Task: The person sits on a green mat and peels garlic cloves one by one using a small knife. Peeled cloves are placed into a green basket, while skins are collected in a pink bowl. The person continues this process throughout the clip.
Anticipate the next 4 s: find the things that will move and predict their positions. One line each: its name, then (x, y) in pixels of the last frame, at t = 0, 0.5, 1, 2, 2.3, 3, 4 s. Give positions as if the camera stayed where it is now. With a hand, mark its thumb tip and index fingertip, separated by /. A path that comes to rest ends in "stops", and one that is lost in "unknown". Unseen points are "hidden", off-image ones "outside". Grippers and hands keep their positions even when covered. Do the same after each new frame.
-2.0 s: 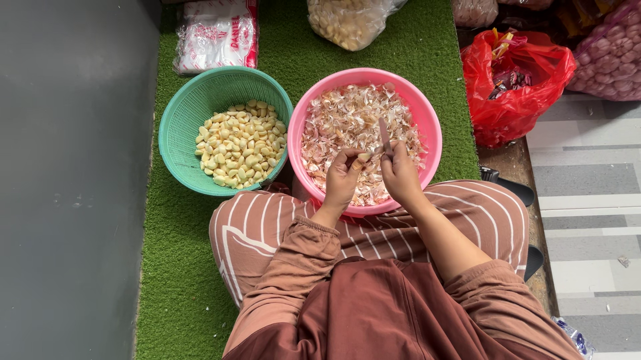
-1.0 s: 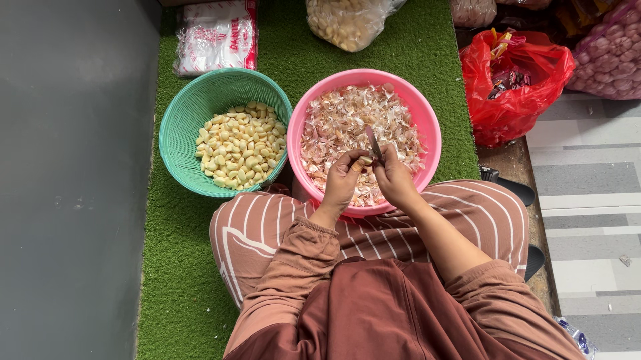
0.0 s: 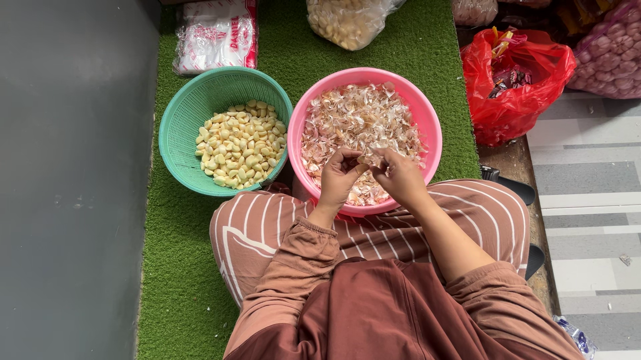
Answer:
left hand: (366, 165)/(361, 155) (366, 166)/(360, 160) (367, 166)/(361, 157) (365, 165)/(361, 154) (366, 162)/(365, 156) (365, 164)/(362, 158) (356, 155)/(359, 153)

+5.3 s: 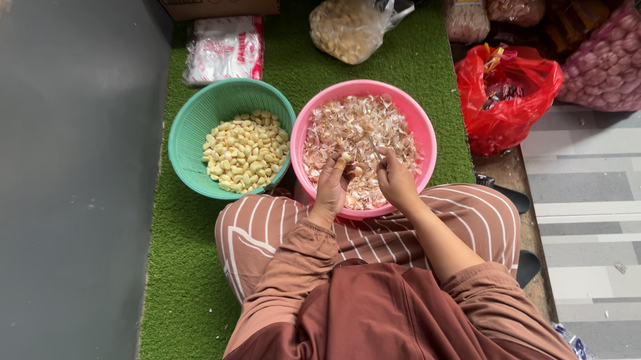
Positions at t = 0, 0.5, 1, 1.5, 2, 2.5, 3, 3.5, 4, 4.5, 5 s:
small knife: (379, 155) (391, 158) (382, 168) (388, 172) (389, 163) (389, 158) (373, 158) (368, 161) (370, 159) (387, 158) (378, 164)
garlic clove: (347, 157) (281, 143) hidden hidden hidden hidden hidden hidden hidden hidden hidden
left hand: (341, 160)/(343, 154) (287, 146)/(292, 145) (322, 156)/(318, 145) (357, 178)/(365, 171) (369, 169)/(368, 162) (373, 170)/(371, 165) (371, 167)/(364, 165) (371, 163)/(363, 165) (369, 166)/(364, 165) (363, 163)/(365, 159) (372, 168)/(371, 168)
right hand: (381, 168)/(380, 152) (387, 170)/(387, 167) (381, 180)/(380, 179) (387, 182)/(384, 170) (382, 176)/(381, 170) (377, 170)/(380, 159) (379, 174)/(375, 151) (376, 176)/(374, 157) (377, 173)/(372, 161) (385, 172)/(378, 164) (379, 173)/(374, 156)

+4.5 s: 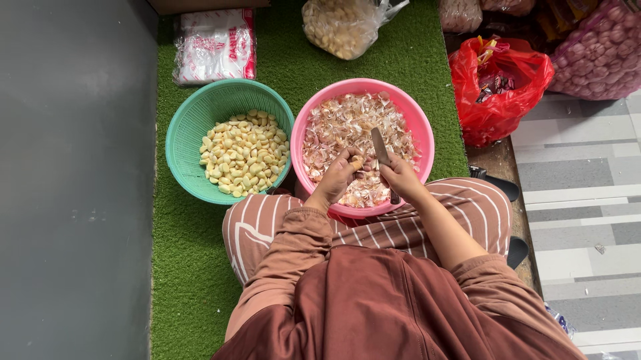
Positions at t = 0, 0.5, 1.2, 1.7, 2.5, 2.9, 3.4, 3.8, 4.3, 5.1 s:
small knife: (383, 154) (373, 161) (382, 149) (380, 154) (376, 163) (375, 153) (374, 152) (384, 152) (365, 158) (368, 159)
garlic clove: (358, 159) (367, 163) (366, 165) (363, 159) (370, 164) (369, 158) (365, 157) (357, 155) (360, 161) (364, 157)
left hand: (359, 160)/(361, 156) (367, 165)/(367, 165) (370, 164)/(371, 160) (366, 161)/(364, 155) (371, 165)/(371, 163) (368, 161)/(369, 154) (366, 160)/(367, 155) (358, 157)/(359, 153) (364, 160)/(362, 157) (364, 160)/(362, 157)
right hand: (380, 168)/(373, 161) (375, 170)/(370, 154) (386, 161)/(382, 156) (381, 164)/(378, 143) (375, 170)/(377, 157) (376, 165)/(379, 158) (375, 166)/(379, 158) (373, 166)/(379, 162) (374, 173)/(371, 154) (373, 170)/(372, 155)

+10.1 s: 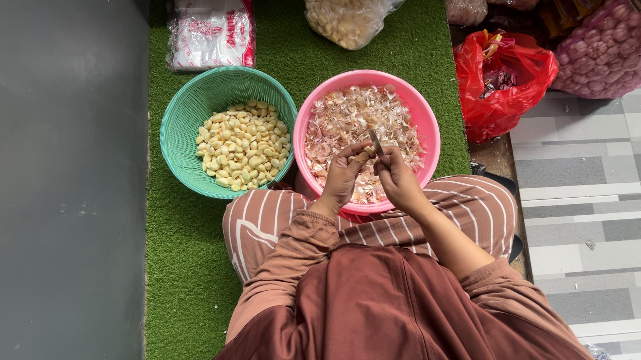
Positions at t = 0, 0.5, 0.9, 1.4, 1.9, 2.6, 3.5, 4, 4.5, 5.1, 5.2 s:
small knife: (379, 149) (395, 149) (384, 161) (378, 160) (377, 160) (379, 160) (377, 159) (389, 154) (379, 158) (383, 144) (384, 144)
garlic clove: (369, 150) (364, 151) (370, 155) (371, 157) (371, 157) (371, 154) (371, 155) (370, 154) (271, 132) hidden hidden
left hand: (367, 155)/(370, 145) (362, 157)/(367, 142) (369, 160)/(367, 153) (373, 160)/(369, 155) (372, 161)/(368, 157) (369, 160)/(367, 152) (368, 160)/(367, 150) (368, 158)/(367, 150) (270, 134)/(268, 132) (305, 144)/(300, 142) (317, 141)/(314, 138)
right hand: (379, 166)/(378, 156) (391, 158)/(387, 153) (387, 171)/(382, 150) (382, 171)/(380, 156) (380, 171)/(379, 156) (384, 174)/(381, 153) (381, 173)/(381, 149) (387, 162)/(389, 148) (379, 169)/(379, 165) (375, 166)/(383, 131) (372, 166)/(382, 134)

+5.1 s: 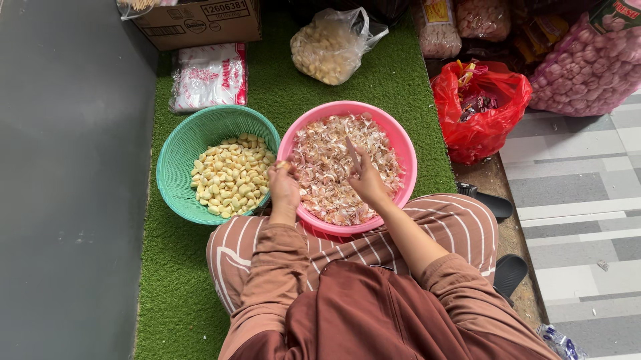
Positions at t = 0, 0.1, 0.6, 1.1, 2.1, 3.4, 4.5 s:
small knife: (356, 160) (357, 160) (348, 164) (344, 173) (346, 176) (361, 161) (358, 167)
garlic clove: hidden hidden (331, 167) (335, 168) (339, 171) (353, 166) (341, 171)
left hand: (286, 165)/(281, 163) (296, 161)/(293, 158) (327, 166)/(327, 163) (337, 171)/(337, 167) (339, 172)/(341, 171) (330, 171)/(328, 169) (337, 173)/(339, 168)
right hand: (351, 180)/(355, 149) (348, 181)/(355, 152) (342, 175)/(341, 156) (346, 183)/(343, 163) (351, 186)/(349, 169) (358, 171)/(359, 166) (358, 171)/(356, 168)

